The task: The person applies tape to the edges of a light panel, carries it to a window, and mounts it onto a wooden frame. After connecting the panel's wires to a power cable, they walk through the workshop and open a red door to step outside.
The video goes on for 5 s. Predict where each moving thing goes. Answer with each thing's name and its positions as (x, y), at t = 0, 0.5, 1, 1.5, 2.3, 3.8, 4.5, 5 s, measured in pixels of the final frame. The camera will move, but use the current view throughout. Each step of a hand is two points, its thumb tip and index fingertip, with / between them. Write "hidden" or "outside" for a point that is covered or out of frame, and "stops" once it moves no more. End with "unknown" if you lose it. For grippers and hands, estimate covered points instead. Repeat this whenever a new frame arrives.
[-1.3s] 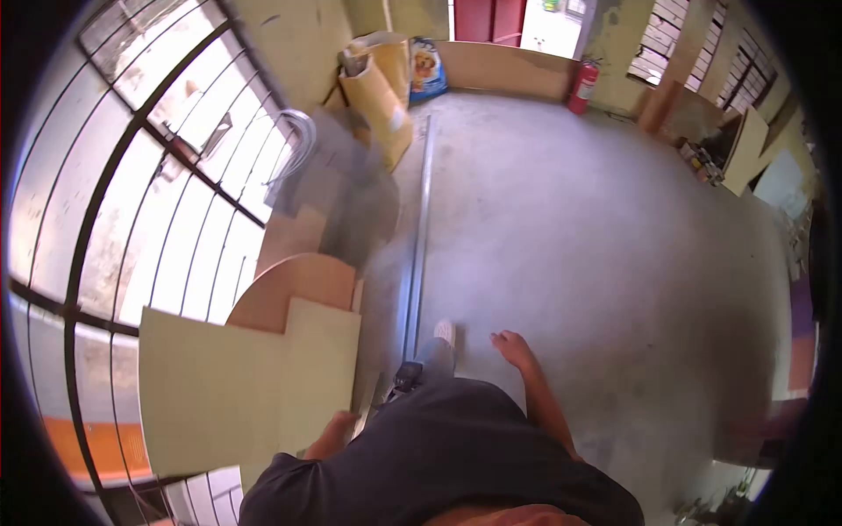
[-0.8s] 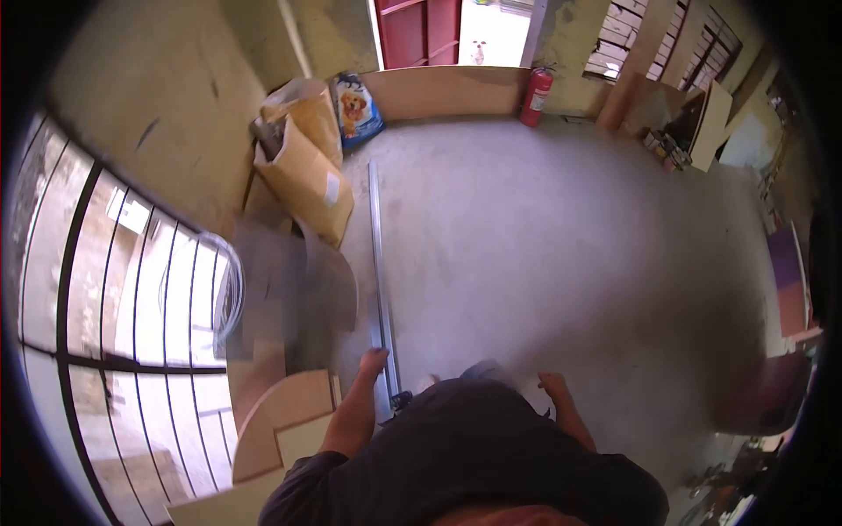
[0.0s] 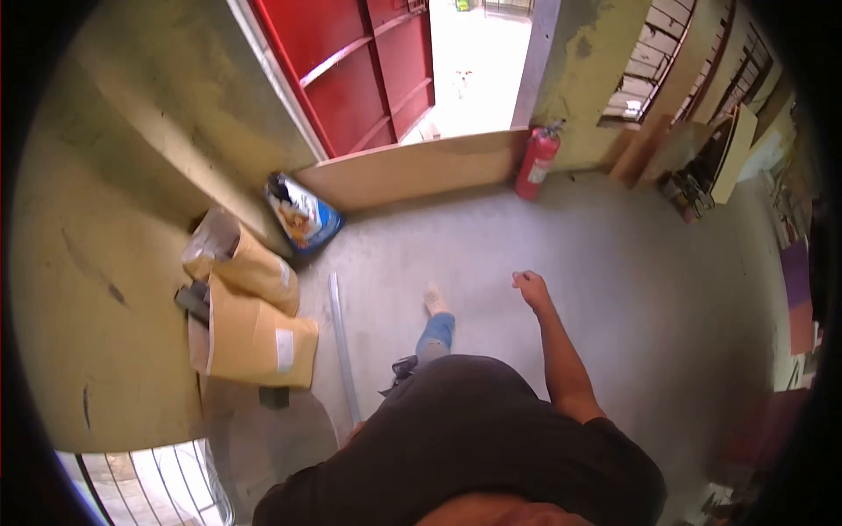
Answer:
red metal door: (358, 72) (358, 72) (358, 72) (358, 72) (336, 33) (352, 6) outside outside
left hand: (377, 409)/(375, 408) (421, 120)/(415, 123) (398, 58)/(390, 61) (410, 77)/(404, 80) (410, 2)/(406, 10) (409, 13)/(406, 17) (455, 52)/(453, 57) (440, 51)/(440, 55)
right hand: (513, 281)/(515, 290) (550, 76)/(557, 78) outside outside (584, 3)/(598, 9) (459, 4)/(461, 2) (496, 17)/(498, 20) (480, 13)/(481, 16)

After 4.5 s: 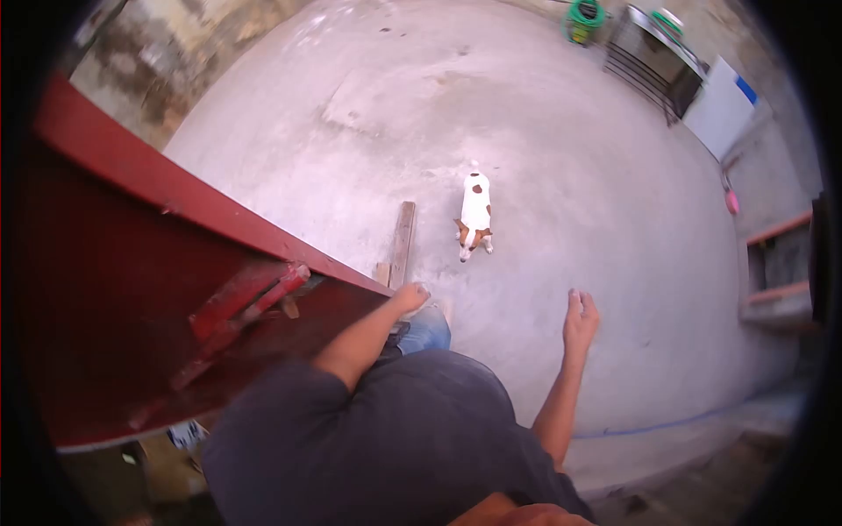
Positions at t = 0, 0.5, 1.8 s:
left hand: (426, 296)/(420, 299) (415, 241)/(415, 248) (290, 209)/(300, 216)
right hand: (571, 294)/(570, 295) (546, 214)/(546, 219) (243, 62)/(246, 60)

